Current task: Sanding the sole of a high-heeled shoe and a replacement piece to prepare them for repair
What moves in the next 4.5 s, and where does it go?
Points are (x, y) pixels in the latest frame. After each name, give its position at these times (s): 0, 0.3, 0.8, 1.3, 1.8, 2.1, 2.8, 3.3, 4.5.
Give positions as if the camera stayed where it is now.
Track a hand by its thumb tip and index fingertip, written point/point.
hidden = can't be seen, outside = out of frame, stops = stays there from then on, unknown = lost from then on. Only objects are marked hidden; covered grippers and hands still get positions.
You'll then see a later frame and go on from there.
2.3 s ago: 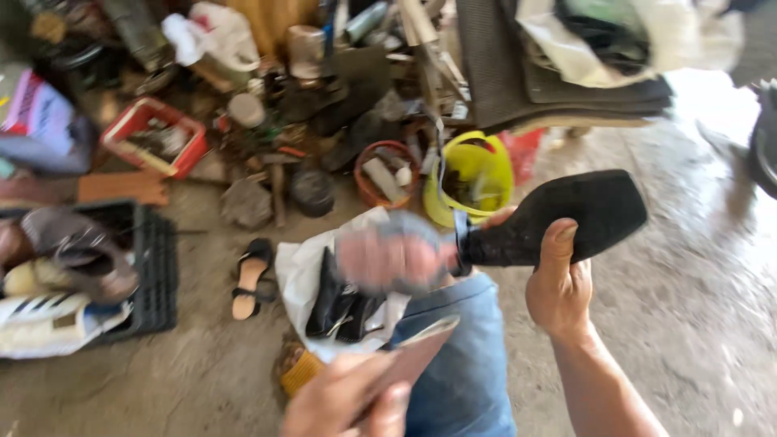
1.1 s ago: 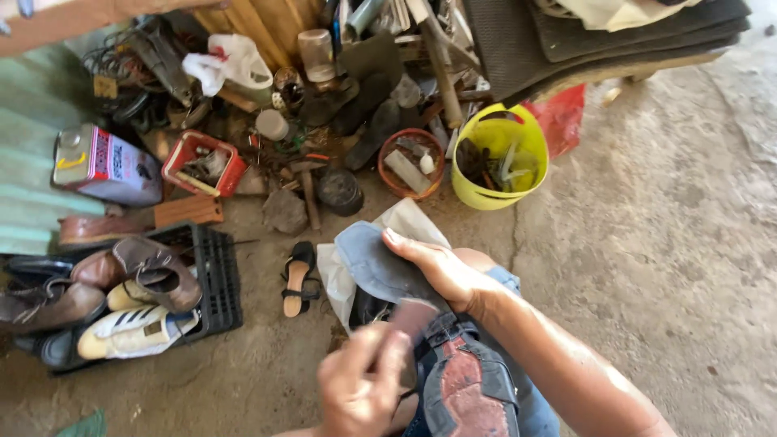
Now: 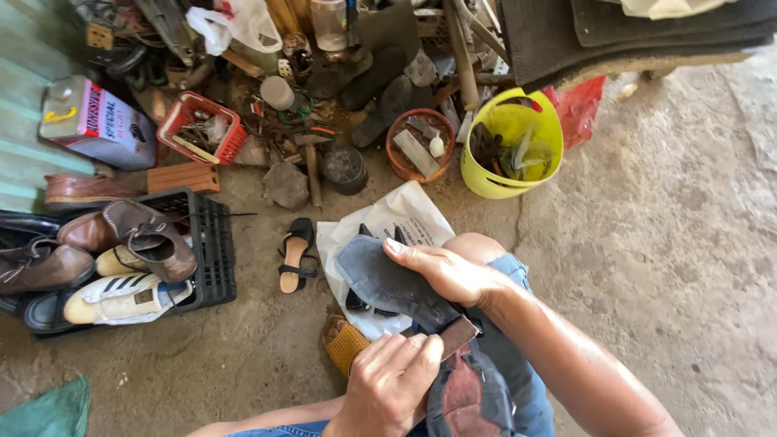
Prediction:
reddish-brown sanding block: (449, 340) (432, 343) (395, 326) (387, 318) (405, 324) (418, 319) (414, 315) (369, 297) (372, 298)
left hand: (432, 361)/(439, 338) (415, 371)/(422, 345) (396, 341)/(392, 331) (382, 329)/(382, 323) (398, 332)/(402, 327) (412, 337)/(411, 326) (415, 332)/(415, 320) (377, 307)/(378, 312) (364, 300)/(365, 305)
right hand: (391, 248)/(381, 255) (394, 248)/(386, 247) (399, 244)/(390, 242) (405, 240)/(393, 249) (400, 242)/(391, 252) (397, 237)/(384, 259) (402, 239)/(395, 254) (402, 240)/(392, 270) (405, 244)/(387, 261)

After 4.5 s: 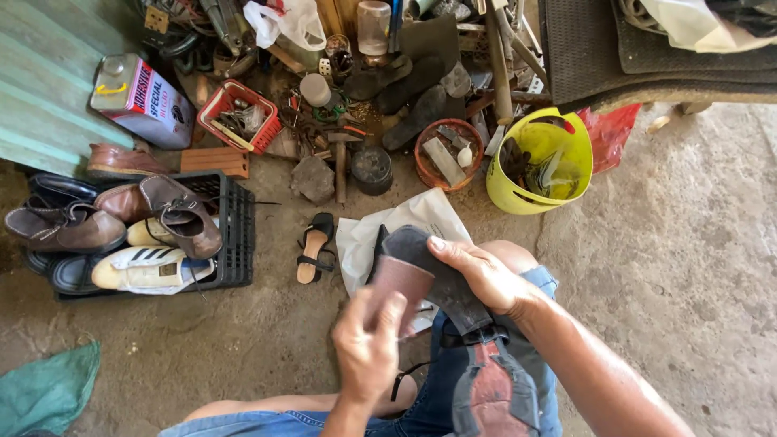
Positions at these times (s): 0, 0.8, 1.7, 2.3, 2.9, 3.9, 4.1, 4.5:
reddish-brown sanding block: (397, 291) (312, 255) (371, 267) (387, 272) (329, 253) (379, 273) (375, 273) (370, 264)
left hand: (389, 292)/(389, 298) (320, 264)/(316, 260) (383, 284)/(372, 260) (389, 284)/(371, 258) (340, 259)/(330, 242) (378, 281)/(357, 256) (376, 282)/(360, 258) (371, 273)/(353, 246)
right hand: (433, 243)/(411, 258) (417, 250)/(405, 249) (420, 280)/(394, 250) (418, 287)/(389, 264) (397, 290)/(379, 262) (428, 276)/(412, 255) (431, 277)/(413, 259) (432, 290)/(403, 268)

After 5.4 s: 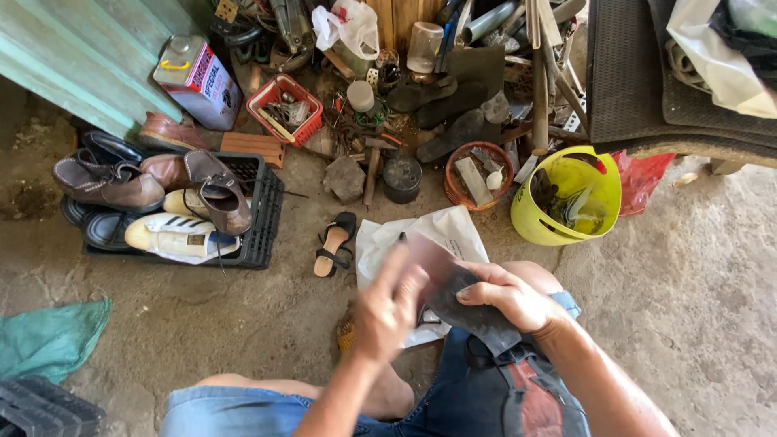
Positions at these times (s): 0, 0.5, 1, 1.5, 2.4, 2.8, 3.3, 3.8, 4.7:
black high-heeled sandal with peeled sole: (504, 345) (505, 346) (509, 354) (498, 351) (580, 368) (583, 366) (574, 374) (580, 383) (602, 388)
reddish-brown sanding block: (425, 263) (367, 267) (427, 302) (370, 264) (548, 327) (554, 297) (558, 306) (561, 307) (565, 317)
left hand: (412, 274)/(400, 243) (367, 272)/(371, 267) (425, 306)/(419, 297) (370, 270)/(365, 255) (546, 312)/(527, 289) (549, 286)/(548, 267) (549, 294)/(547, 276) (560, 296)/(558, 270) (572, 334)/(575, 310)
right hand: (464, 298)/(438, 274) (460, 306)/(428, 271) (497, 304)/(432, 282) (494, 342)/(447, 318) (595, 360)/(580, 317) (596, 353)/(574, 312) (596, 370)/(578, 326) (601, 377)/(587, 333) (617, 381)/(586, 333)

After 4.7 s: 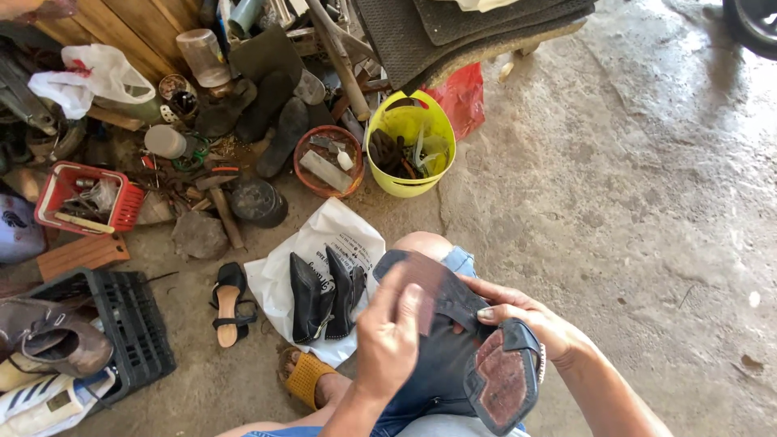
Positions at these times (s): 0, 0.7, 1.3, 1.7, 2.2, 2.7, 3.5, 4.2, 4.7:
black high-heeled sandal with peeled sole: (478, 328) (473, 334) (474, 334) (467, 329) (474, 326) (470, 328) (492, 340) (498, 322) (446, 298)
reddish-brown sanding block: (415, 291) (442, 308) (443, 293) (439, 282) (376, 250) (411, 285) (466, 320) (489, 330) (441, 313)
left hand: (425, 306)/(423, 278) (429, 301)/(421, 271) (433, 300)/(425, 268) (424, 288)/(413, 256) (377, 254)/(358, 228) (405, 280)/(388, 251) (451, 315)/(446, 282) (480, 338)/(474, 298) (436, 337)/(430, 299)
right hand: (483, 319)/(453, 283) (481, 319)/(457, 283) (484, 322)/(458, 284) (481, 320)/(462, 282) (486, 318)/(465, 280) (482, 320)/(463, 282) (491, 328)/(460, 286) (517, 297)/(469, 269) (502, 253)/(431, 246)

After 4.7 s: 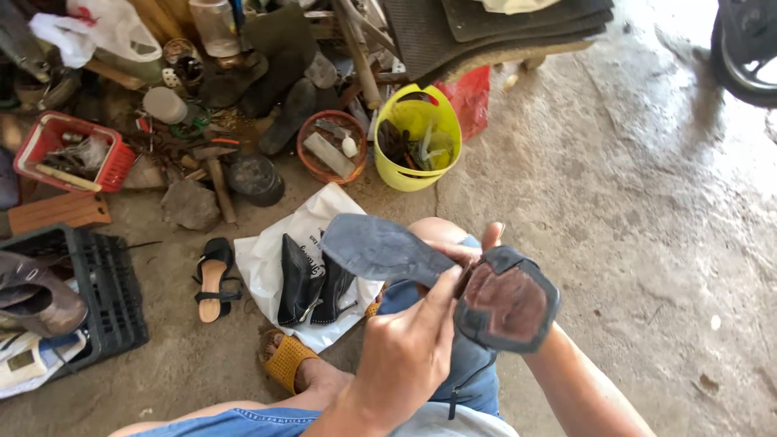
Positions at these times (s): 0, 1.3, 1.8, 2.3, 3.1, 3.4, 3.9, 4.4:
black high-heeled sandal with peeled sole: (455, 277) (483, 310) (480, 307) (481, 307) (484, 306) (485, 303) (427, 293) (333, 279)
reddish-brown sanding block: (461, 282) (443, 304) (407, 256) (407, 257) (446, 265) (423, 265) (352, 288) (286, 308)
left hand: (453, 305)/(453, 267) (428, 298)/(425, 267) (413, 266)/(406, 239) (417, 269)/(413, 242) (419, 272)/(421, 244) (411, 269)/(414, 243) (347, 295)/(340, 262) (293, 317)/(280, 281)
right hand: (516, 236)/(444, 226) (494, 318)/(471, 278) (494, 310)/(474, 276) (495, 306)/(471, 274) (497, 310)/(468, 273) (502, 308)/(472, 270) (432, 285)/(407, 253) (338, 258)/(305, 254)

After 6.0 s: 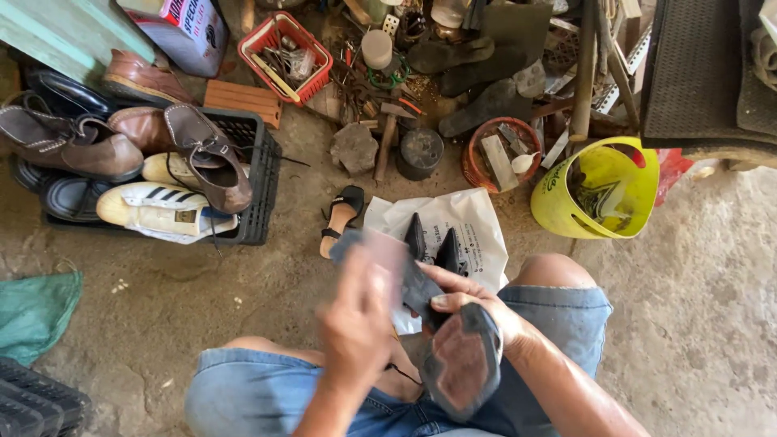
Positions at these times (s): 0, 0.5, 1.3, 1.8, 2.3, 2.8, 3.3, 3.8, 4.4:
black high-heeled sandal with peeled sole: (439, 316) (612, 231) (585, 345) (636, 328) (624, 314) (478, 334) (485, 329) (480, 317) (484, 320)
reddish-brown sanding block: (380, 265) (223, 274) hidden hidden (340, 272) (403, 251) (420, 235) (415, 243) (442, 262)
left hand: (375, 273)/(362, 249) (214, 268)/(200, 253) unknown
right hand: (436, 301)/(416, 266) (639, 235)/(670, 200) (594, 362)/(604, 349) (653, 348)/(657, 326) (640, 283)/(595, 272) (450, 302)/(429, 277) (456, 293)/(442, 276) (462, 288)/(439, 252) (469, 289)/(446, 242)

